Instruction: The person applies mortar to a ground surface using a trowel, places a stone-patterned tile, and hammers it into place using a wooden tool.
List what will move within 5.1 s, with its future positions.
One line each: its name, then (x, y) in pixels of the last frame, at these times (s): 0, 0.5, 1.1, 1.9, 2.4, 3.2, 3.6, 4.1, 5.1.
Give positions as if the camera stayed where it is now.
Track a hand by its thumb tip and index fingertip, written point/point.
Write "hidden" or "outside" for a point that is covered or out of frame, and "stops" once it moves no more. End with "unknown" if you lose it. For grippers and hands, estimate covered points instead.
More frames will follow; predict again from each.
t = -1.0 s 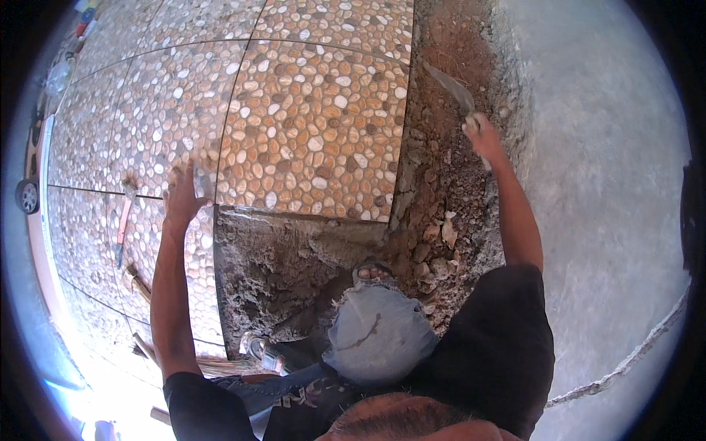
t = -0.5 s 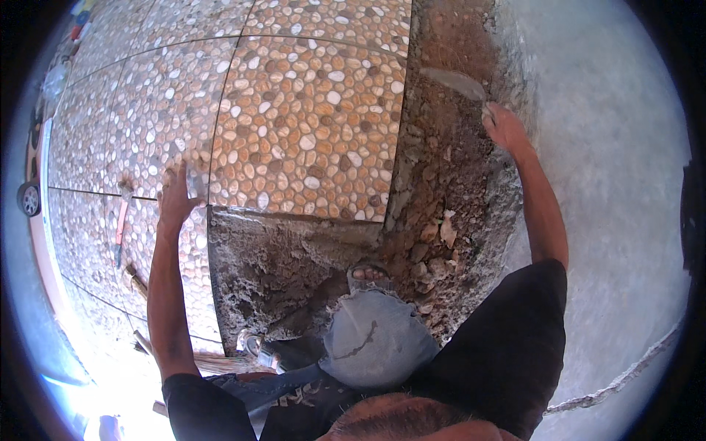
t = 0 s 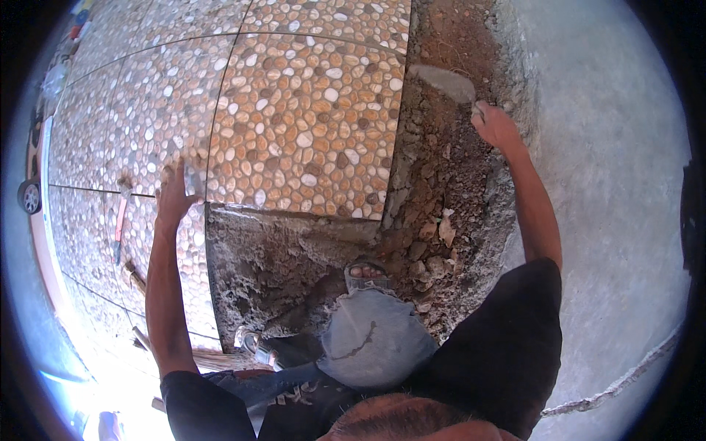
metal trowel with wooden handle: (456, 86) (454, 90) (441, 108) (429, 159) (424, 166) (392, 208) (312, 301) (401, 183) (451, 163)
left hand: (196, 199)/(180, 156) (195, 200)/(180, 158) (193, 199)/(177, 158) (202, 193)/(184, 151) (195, 196)/(186, 163) (175, 243)/(166, 225) (176, 286)/(163, 269) (185, 284)/(173, 264) (201, 269)/(190, 246)
right hand: (475, 118)/(478, 107) (473, 122)/(477, 112) (462, 135)/(464, 125) (438, 182)/(436, 187) (428, 191)/(427, 196) (418, 242)/(410, 233) (350, 297)/(338, 285) (410, 231)/(415, 214) (483, 203)/(484, 187)

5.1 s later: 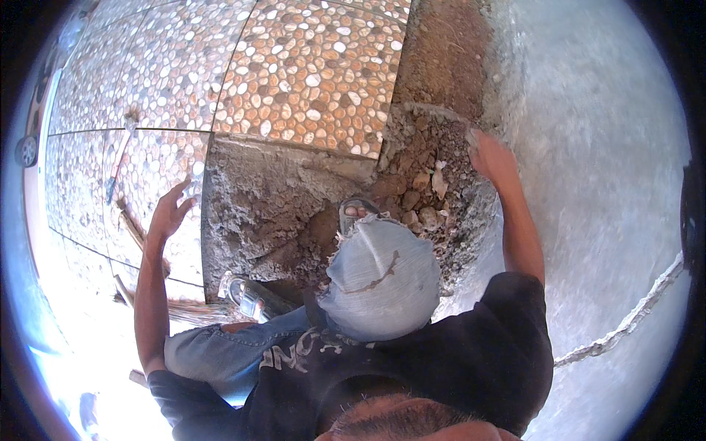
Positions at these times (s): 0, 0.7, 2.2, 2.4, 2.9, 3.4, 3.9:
metal trowel with wooden handle: (446, 114) (444, 132) (400, 170) (418, 172) (396, 163) (352, 248) (366, 258)
left hand: (196, 201)/(187, 180) (197, 196)/(192, 175) (196, 183)/(191, 163) (180, 172)/(177, 152) (191, 299)/(184, 274) (286, 435)/(267, 415) (315, 434)/(305, 423)
right hand: (475, 151)/(476, 138) (457, 164)/(464, 154) (409, 188)/(397, 193) (427, 192)/(415, 195) (424, 198)/(417, 200) (394, 279)/(395, 254) (399, 274)/(400, 258)

